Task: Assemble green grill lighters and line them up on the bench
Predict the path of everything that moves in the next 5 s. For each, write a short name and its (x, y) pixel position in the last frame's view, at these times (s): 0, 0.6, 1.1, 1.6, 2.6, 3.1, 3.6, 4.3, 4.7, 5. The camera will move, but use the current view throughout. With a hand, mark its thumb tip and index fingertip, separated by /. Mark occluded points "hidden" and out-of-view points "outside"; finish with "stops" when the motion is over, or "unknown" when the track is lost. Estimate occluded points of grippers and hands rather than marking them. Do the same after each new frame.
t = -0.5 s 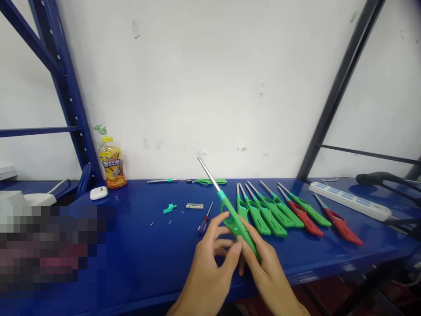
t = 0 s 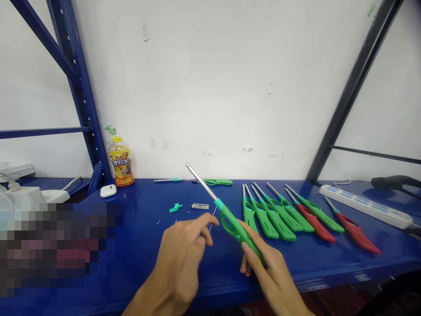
green grill lighter: (234, 225) (202, 258) (198, 258) (204, 257) stops
small screwdriver with red and purple handle: (213, 217) (213, 217) (213, 217) (209, 223) (217, 202) (216, 203) (215, 205) (233, 201) (240, 194) (238, 194)
tiny silver screw: hidden hidden hidden hidden hidden hidden (182, 229) (195, 221) (205, 214) (205, 211)
left hand: (201, 239)/(218, 227) (168, 208)/(174, 213) (174, 221)/(175, 225) (172, 217)/(173, 224) (173, 221)/(174, 230) (183, 220)/(183, 231) (180, 225)/(181, 230) (189, 203)/(184, 219) (210, 204)/(203, 216) (207, 201)/(203, 210)
right hand: (244, 246)/(233, 222) (226, 276)/(208, 256) (213, 272)/(199, 258) (216, 224)/(205, 223) (219, 207)/(211, 198) (221, 207)/(210, 200) (219, 210)/(209, 201) (234, 195)/(236, 179) (245, 190)/(253, 184) (242, 191)/(252, 185)

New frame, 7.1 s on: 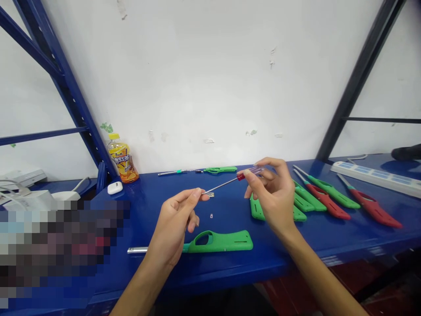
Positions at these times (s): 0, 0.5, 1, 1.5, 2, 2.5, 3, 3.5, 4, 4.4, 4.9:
small screwdriver with red and purple handle: (240, 176) (241, 175) (241, 175) (240, 175) (240, 175) (240, 175) (241, 175) (245, 178) (253, 197) (252, 208) (249, 211)
tiny silver screw: (203, 193) (203, 189) (206, 190) (205, 190) (205, 191) (206, 191) (209, 195) (222, 208) hidden hidden hidden
left hand: (205, 188)/(206, 194) (204, 189)/(207, 197) (207, 190)/(208, 196) (206, 190)/(208, 194) (206, 190)/(208, 194) (207, 190)/(209, 194) (212, 194)/(212, 195) (228, 208)/(226, 215) (244, 227)/(245, 235) (245, 232)/(249, 236) (243, 233)/(247, 234)
right hand: (245, 173)/(257, 167) (246, 173)/(258, 168) (247, 172)/(258, 166) (245, 173)/(256, 167) (245, 173)/(248, 165) (246, 173)/(247, 164) (246, 173)/(248, 156) (249, 171)/(247, 153) (249, 193)/(235, 173) (247, 209)/(229, 196) (246, 212)/(227, 202)

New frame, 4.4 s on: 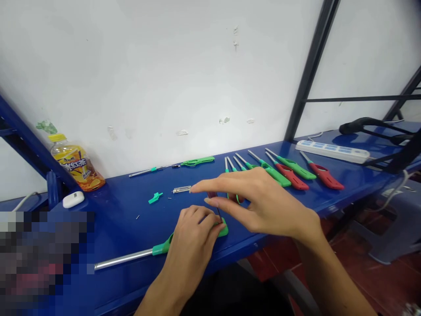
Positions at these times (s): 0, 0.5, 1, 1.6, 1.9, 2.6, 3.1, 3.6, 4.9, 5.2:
right hand: (210, 201)/(191, 192) (210, 204)/(190, 198) (213, 202)/(193, 190) (212, 199)/(193, 189) (211, 199)/(193, 189) (213, 196)/(195, 188) (212, 200)/(197, 188) (210, 201)/(198, 189) (207, 199)/(214, 197) (214, 197)/(224, 204)

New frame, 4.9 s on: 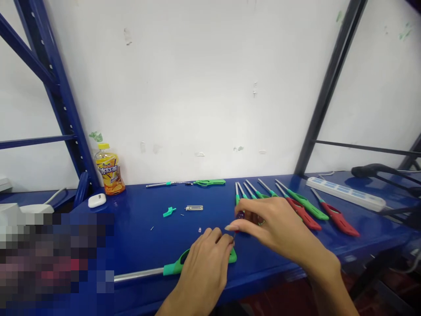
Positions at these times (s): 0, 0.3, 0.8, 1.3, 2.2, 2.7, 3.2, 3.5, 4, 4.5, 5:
small screwdriver with red and purple handle: (238, 223) (239, 228) (241, 233) (238, 231) (236, 233) (238, 225) (238, 226) (235, 226) (239, 226) stops
left hand: (227, 244)/(236, 245) (228, 244)/(235, 249) (230, 246)/(233, 251) (232, 249)/(234, 250) (231, 248)/(234, 250) (232, 243)/(235, 248) (231, 243)/(235, 250) (231, 245)/(234, 251) (230, 245)/(235, 250) (230, 243)/(234, 252) (229, 244)/(234, 253)
right hand: (228, 219)/(233, 219) (236, 218)/(243, 226) (247, 226)/(240, 219) (248, 232)/(251, 225) (239, 231)/(236, 224) (233, 220)/(240, 218) (238, 211)/(228, 211) (232, 216)/(228, 219) (231, 217)/(236, 215) (238, 213)/(236, 214) (242, 212)/(237, 213)

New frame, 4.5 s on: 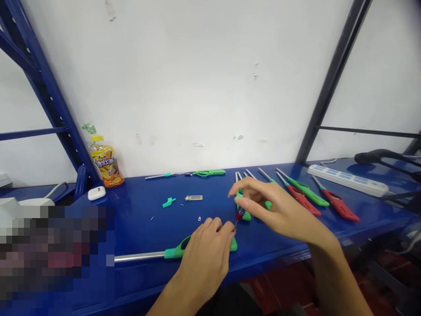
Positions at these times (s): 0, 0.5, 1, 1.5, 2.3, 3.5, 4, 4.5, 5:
left hand: (229, 232)/(233, 239) (228, 232)/(233, 241) (229, 233)/(233, 241) (228, 235)/(233, 241) (229, 233)/(232, 241) (227, 236)/(232, 240) (226, 235)/(231, 241) (227, 235)/(231, 237) (225, 247)/(231, 231)
right hand: (236, 202)/(234, 203) (240, 202)/(235, 202) (235, 199)/(233, 206) (239, 198)/(237, 211) (243, 199)/(242, 210) (236, 214)/(246, 216) (229, 204)/(234, 207) (228, 207)/(236, 214) (264, 158)/(263, 174)

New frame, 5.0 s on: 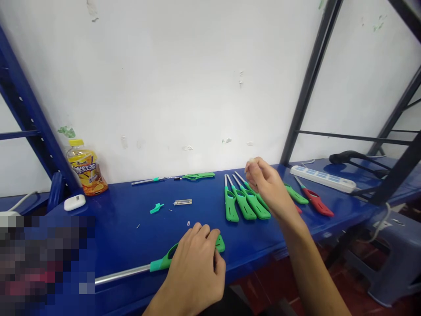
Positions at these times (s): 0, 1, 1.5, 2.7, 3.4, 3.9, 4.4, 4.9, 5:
green grill lighter: (171, 257) (198, 252) (194, 246) (223, 212) (231, 205) (211, 193) stops
small screwdriver with red and purple handle: (226, 209) (231, 200) (246, 182) (252, 188) (262, 181) (218, 222) (213, 212) (214, 219) (214, 219)
green grill lighter: (230, 202) (229, 208) (237, 188) (231, 198) stops
green grill lighter: (254, 200) hidden hidden (255, 200) (250, 179) (185, 215) (171, 208) stops
left hand: (214, 250)/(220, 233) (178, 263)/(204, 234) (178, 264)/(209, 240) (211, 218)/(229, 215) (236, 223)/(240, 214) (181, 205)/(185, 206) (161, 194)/(167, 200) (162, 195)/(166, 190) (164, 198)/(168, 188)
right hand: (248, 161)/(248, 176) (224, 206)/(228, 198) (232, 188)/(232, 179) (245, 193)/(248, 191) (248, 182)/(256, 193) (194, 239)/(206, 236) (187, 219)/(211, 228) (187, 219)/(212, 220) (187, 220)/(212, 221)

